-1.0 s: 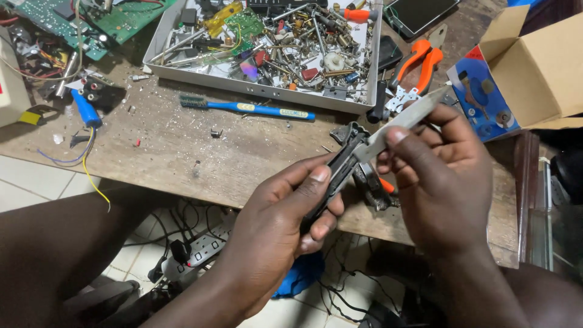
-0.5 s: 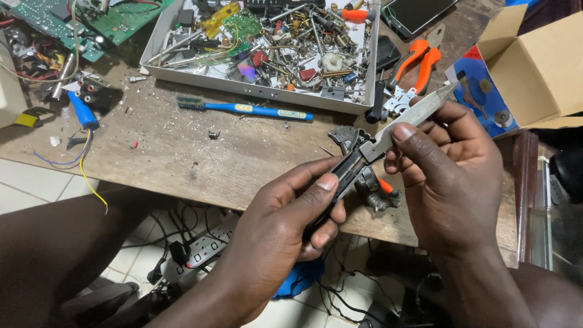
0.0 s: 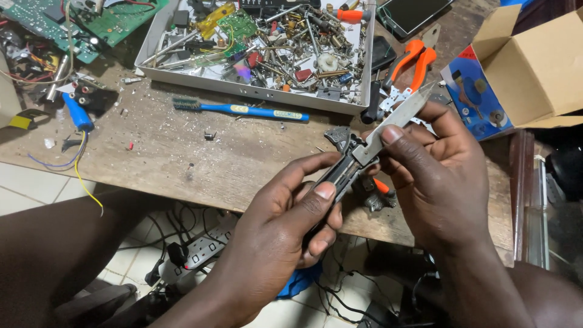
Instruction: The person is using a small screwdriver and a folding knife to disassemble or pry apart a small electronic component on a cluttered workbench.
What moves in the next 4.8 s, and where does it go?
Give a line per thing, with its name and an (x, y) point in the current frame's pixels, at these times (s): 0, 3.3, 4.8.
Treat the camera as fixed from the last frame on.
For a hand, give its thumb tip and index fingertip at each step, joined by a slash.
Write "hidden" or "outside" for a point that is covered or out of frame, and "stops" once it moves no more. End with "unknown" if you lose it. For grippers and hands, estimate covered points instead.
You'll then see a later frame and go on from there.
folding knife with black handle and silver blade: (360, 159) (332, 158) (332, 177)
left hand: (329, 187)/(345, 158) (395, 243)/(398, 226) (314, 192)/(323, 206)
right hand: (385, 133)/(397, 111) (358, 138)/(372, 123) (373, 142)/(370, 121)

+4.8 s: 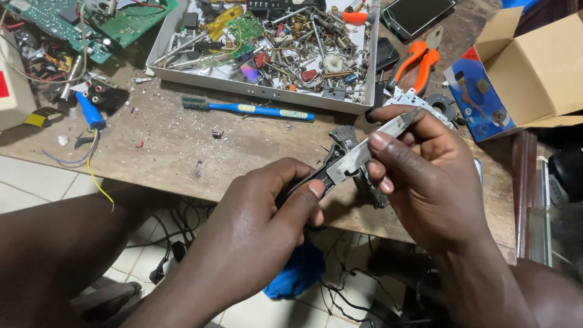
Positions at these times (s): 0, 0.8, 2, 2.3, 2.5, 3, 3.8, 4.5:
folding knife with black handle and silver blade: (335, 172) (331, 175) (342, 168) (342, 168) (337, 169) (335, 170) (333, 173) (350, 164)
left hand: (318, 185)/(327, 200) (320, 184)/(329, 201) (329, 191)/(335, 193) (325, 190)/(331, 196) (324, 188)/(328, 189) (326, 186)/(329, 181) (317, 172)/(321, 184) (324, 188)/(329, 215)
right hand: (376, 138)/(373, 117) (368, 143)/(368, 124) (388, 130)/(386, 127) (386, 130)/(387, 129) (379, 133)/(381, 131) (377, 133)/(378, 125) (369, 138)/(375, 131) (390, 129)/(397, 117)

